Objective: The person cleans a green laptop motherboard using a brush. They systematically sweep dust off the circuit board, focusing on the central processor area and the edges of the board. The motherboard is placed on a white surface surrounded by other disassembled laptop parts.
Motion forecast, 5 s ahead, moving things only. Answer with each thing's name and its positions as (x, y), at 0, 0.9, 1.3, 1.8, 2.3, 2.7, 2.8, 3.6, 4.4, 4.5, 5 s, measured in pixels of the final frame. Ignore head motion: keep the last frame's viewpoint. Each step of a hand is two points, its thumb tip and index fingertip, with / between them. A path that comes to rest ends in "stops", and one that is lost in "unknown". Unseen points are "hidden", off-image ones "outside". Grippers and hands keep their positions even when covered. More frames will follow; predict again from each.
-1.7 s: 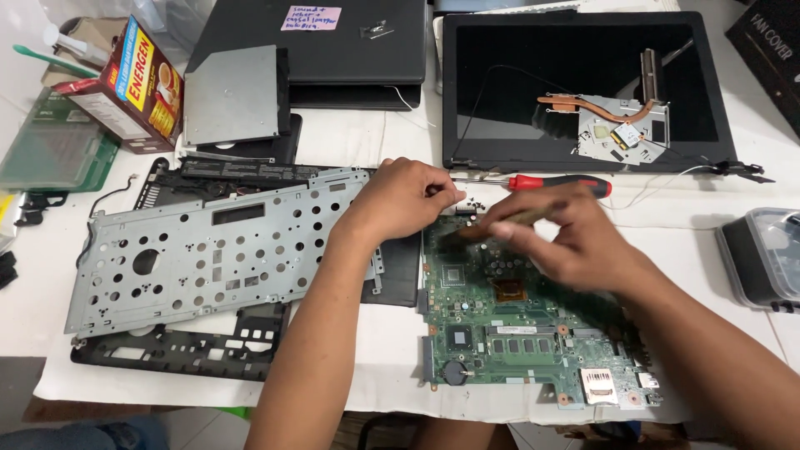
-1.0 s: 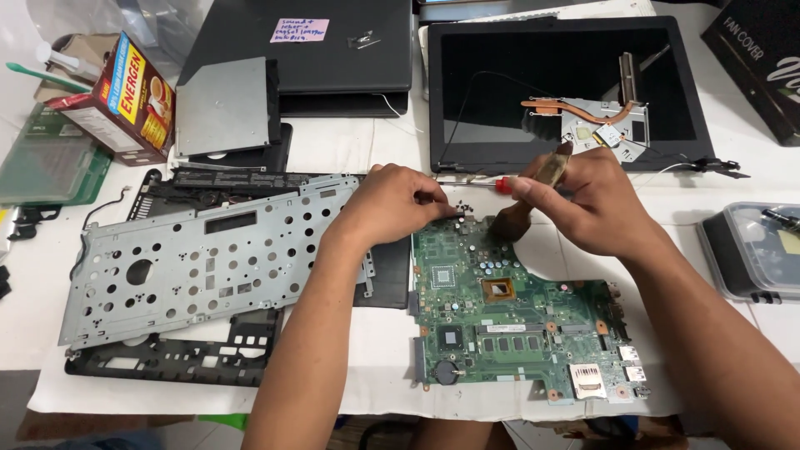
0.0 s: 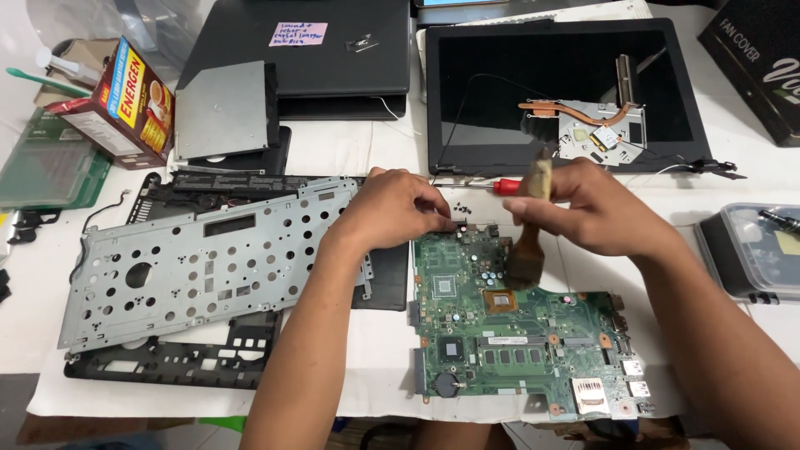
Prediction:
wooden-handled cleaning brush: (532, 219) (539, 194) (540, 191) (537, 220) (538, 194) (537, 194) (536, 194) (534, 195) (529, 219) (521, 234) (515, 237)
right hand: (512, 206)/(526, 237) (518, 182)/(526, 209) (518, 178)/(522, 206) (519, 208)/(529, 233) (519, 185)/(516, 208) (516, 186)/(517, 211) (518, 187)/(512, 203) (510, 186)/(511, 206) (506, 211)/(510, 229) (503, 221)/(508, 237) (497, 221)/(502, 239)

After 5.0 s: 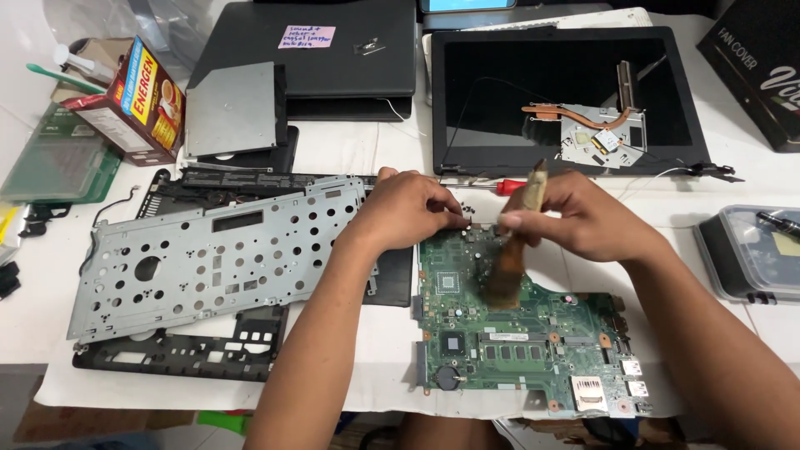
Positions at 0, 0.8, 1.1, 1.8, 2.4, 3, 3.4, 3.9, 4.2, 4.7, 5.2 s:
wooden-handled cleaning brush: (519, 235) (530, 223) (538, 207) (533, 203) (532, 203) (527, 198) (528, 193) (543, 181) (536, 185) (534, 195) (533, 195)
right hand: (501, 219)/(506, 237) (515, 216)/(515, 235) (520, 203)/(521, 227) (519, 191)/(512, 208) (517, 194)/(514, 218) (508, 192)/(507, 203) (509, 189)/(504, 196) (519, 171)/(515, 190) (515, 175)/(511, 196) (512, 180)/(509, 206) (512, 176)/(511, 205)

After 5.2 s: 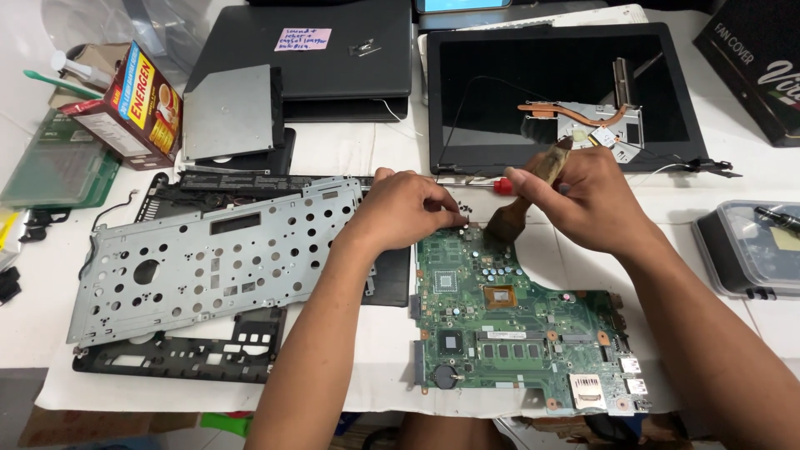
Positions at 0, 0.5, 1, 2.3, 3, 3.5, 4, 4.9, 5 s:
right hand: (506, 174)/(506, 203) (504, 174)/(512, 208) (505, 172)/(509, 207) (510, 168)/(516, 202) (510, 161)/(516, 194) (515, 161)/(511, 188) (508, 176)/(508, 207) (493, 182)/(497, 212) (493, 182)/(496, 212)

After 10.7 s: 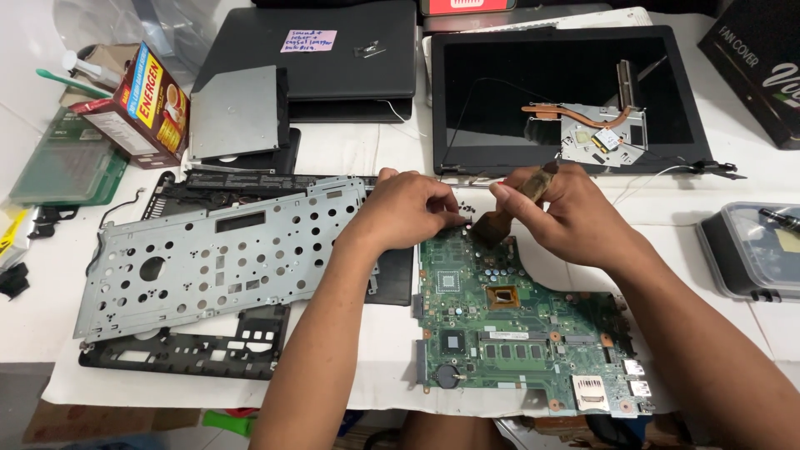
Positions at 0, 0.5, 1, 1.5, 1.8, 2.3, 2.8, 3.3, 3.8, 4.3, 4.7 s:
wooden-handled cleaning brush: (515, 204) (523, 205) (526, 206) (531, 218) (523, 199) (523, 213) (531, 216) (516, 196) (484, 218) (489, 223) (502, 223)
left hand: (458, 223)/(454, 220) (459, 224)/(455, 221) (459, 222)/(455, 220) (457, 222)/(453, 220) (459, 222)/(454, 219) (461, 223)/(456, 221) (465, 225)/(455, 223) (458, 222)/(453, 221) (438, 207)/(447, 215) (452, 210)/(454, 213) (454, 211)/(454, 213)
right hand: (491, 186)/(492, 225) (502, 185)/(508, 228) (502, 184)/(511, 231) (507, 199)/(530, 235) (503, 171)/(510, 216) (499, 188)/(512, 235) (503, 190)/(520, 238) (498, 183)/(492, 203) (486, 224)/(471, 214) (482, 233)/(468, 230) (489, 223)/(480, 226)

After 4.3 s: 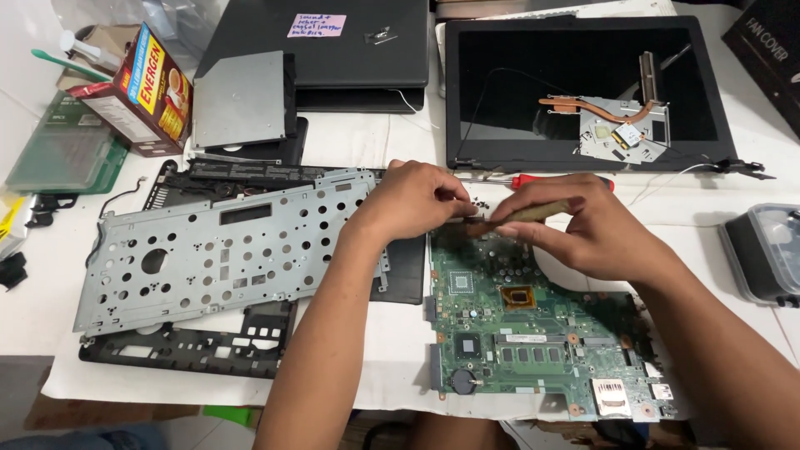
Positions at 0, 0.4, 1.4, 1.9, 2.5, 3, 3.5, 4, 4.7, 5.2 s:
wooden-handled cleaning brush: (510, 220) (523, 220) (520, 208) (536, 203) (534, 199) (544, 201) (550, 174) (563, 180) (544, 200) (563, 208)
left hand: (467, 205)/(469, 208) (469, 206)/(469, 209) (464, 206)/(468, 206) (470, 224)/(466, 217) (470, 224)/(464, 217) (470, 223)/(464, 216) (483, 227)/(469, 221) (495, 221)/(466, 222) (465, 221)/(470, 219) (467, 219)/(471, 220)
right hand: (502, 230)/(487, 227) (509, 220)/(500, 223) (513, 208)/(498, 209) (522, 198)/(510, 204) (522, 196)/(512, 207) (520, 194)/(513, 205) (540, 165)/(531, 175) (544, 164)/(532, 183) (525, 186)/(518, 218) (537, 177)/(555, 225)

